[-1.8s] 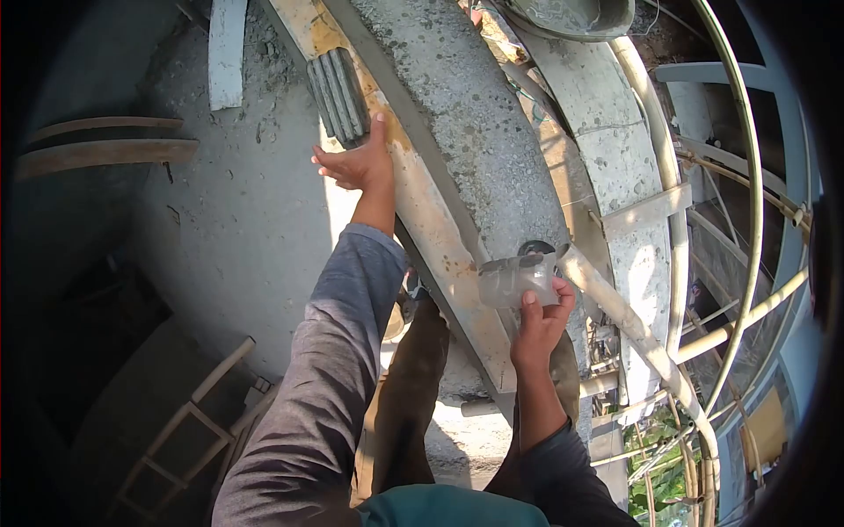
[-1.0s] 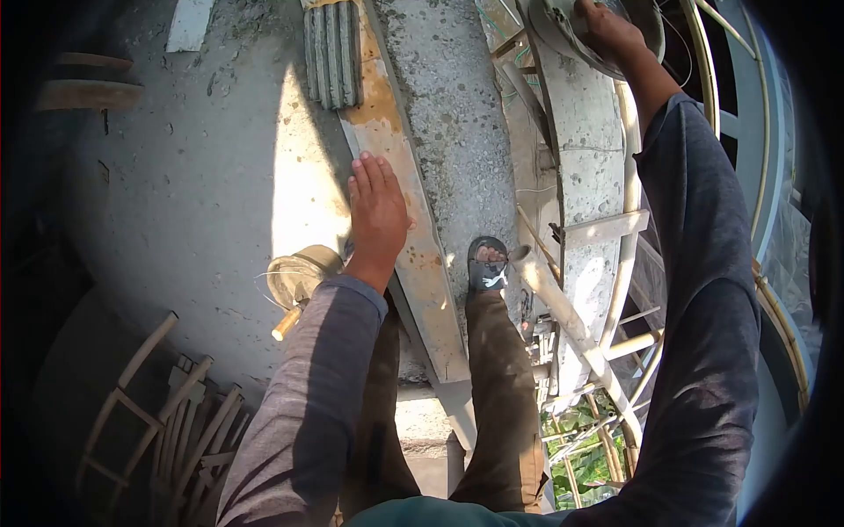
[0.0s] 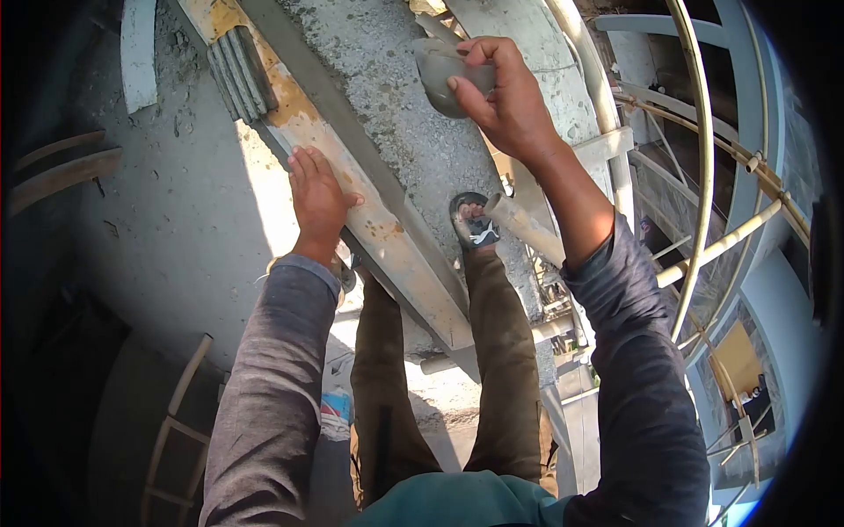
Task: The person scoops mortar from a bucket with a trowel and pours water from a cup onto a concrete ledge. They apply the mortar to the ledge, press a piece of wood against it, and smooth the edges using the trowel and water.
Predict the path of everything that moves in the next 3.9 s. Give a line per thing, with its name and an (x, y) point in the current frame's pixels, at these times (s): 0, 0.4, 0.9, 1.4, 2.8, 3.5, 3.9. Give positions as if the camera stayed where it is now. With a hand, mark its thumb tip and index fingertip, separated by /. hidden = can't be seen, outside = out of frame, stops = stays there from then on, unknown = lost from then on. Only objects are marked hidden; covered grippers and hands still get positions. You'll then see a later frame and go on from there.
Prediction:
translucent plastic cup: (450, 76) (415, 186) (462, 258) (438, 256) (469, 265) (466, 236) outside
right hand: (453, 83)/(469, 56) (428, 188)/(417, 176) (462, 257)/(463, 244) (442, 250)/(436, 242) (480, 274)/(477, 249) (465, 244)/(477, 204) outside

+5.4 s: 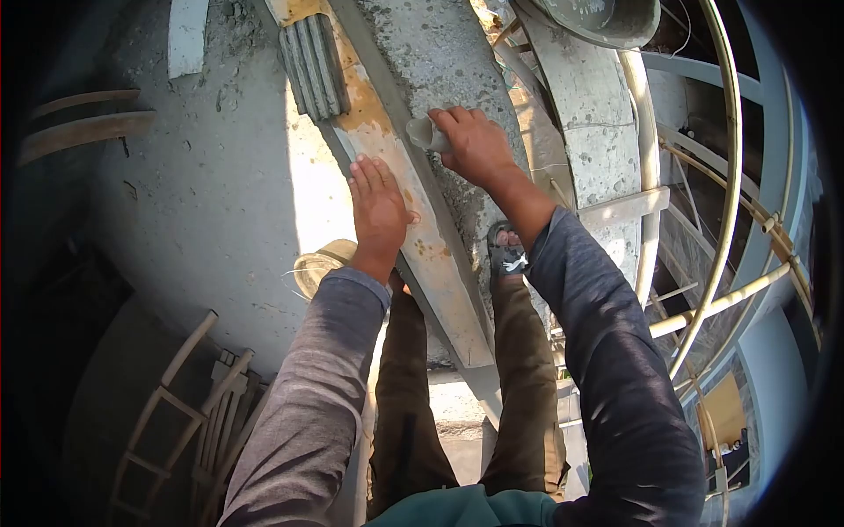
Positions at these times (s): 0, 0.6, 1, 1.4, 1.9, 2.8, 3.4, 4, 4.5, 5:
translucent plastic cup: (427, 133) (494, 203) (464, 232) (501, 253) (495, 313) (499, 315) (492, 135) (485, 189) (383, 40) outside
right hand: (450, 147)/(434, 114) (499, 224)/(501, 184) (485, 238)/(470, 210) (510, 270)/(507, 231) (504, 320)/(492, 294) (507, 329)/(502, 300) (485, 153)/(513, 112) (484, 207)/(495, 162) (398, 56)/(394, 9) outside

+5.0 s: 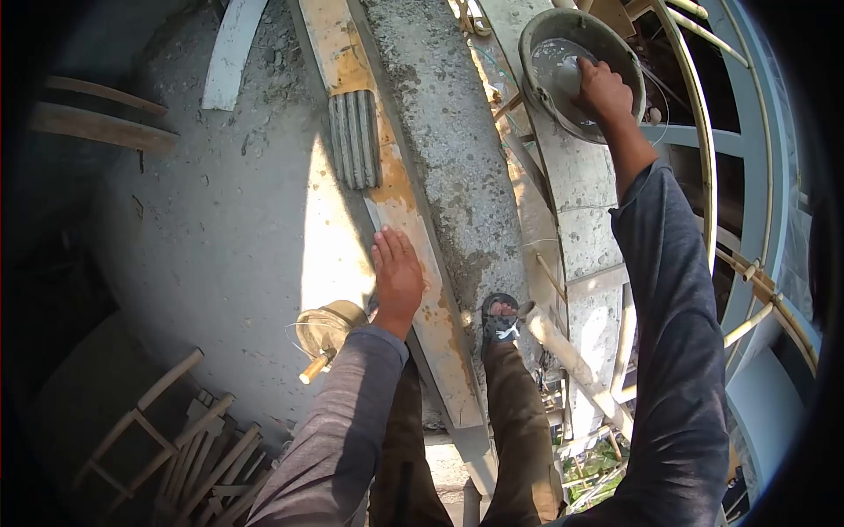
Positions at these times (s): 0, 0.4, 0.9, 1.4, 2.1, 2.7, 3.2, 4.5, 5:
translucent plastic cup: (570, 82) (571, 75) outside (473, 108) (405, 21) (456, 151) (464, 328) (588, 53) (588, 53)
small mortar bucket with trowel: (330, 335) (330, 335) (330, 335) (330, 335) (330, 335) (330, 335) (330, 335) (325, 344) (274, 378)
left hand: (425, 276)/(398, 229) (427, 279)/(397, 229) (410, 256)/(396, 230) (410, 255)/(397, 229) (409, 256)/(395, 229) (421, 269)/(397, 228) (370, 348)/(356, 340) (324, 368)/(321, 370) (265, 394)/(275, 395)
right hand: (578, 87)/(583, 64) (567, 77)/(594, 56) outside (455, 99)/(488, 67) (363, 29)/outside (432, 182)/(458, 143) (401, 367)/(421, 332) (574, 372)/(638, 340) (604, 509)/(653, 483)

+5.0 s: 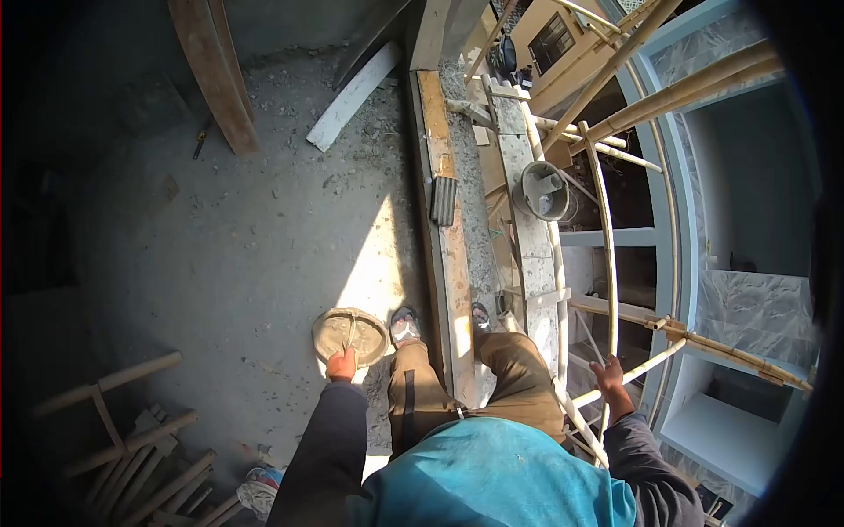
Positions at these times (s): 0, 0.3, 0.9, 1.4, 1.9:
small mortar bucket with trowel: (350, 339) (336, 345) (344, 370) (332, 267) (352, 192)
left hand: (349, 345)/(347, 354) (323, 347)/(330, 355) (276, 389)/(291, 389) (314, 263)/(323, 271) (341, 187)/(353, 192)
right hand: (591, 362)/(609, 351) (593, 359)/(607, 350) (617, 282)/(624, 280) (594, 268)/(600, 260) (597, 302)/(603, 287)

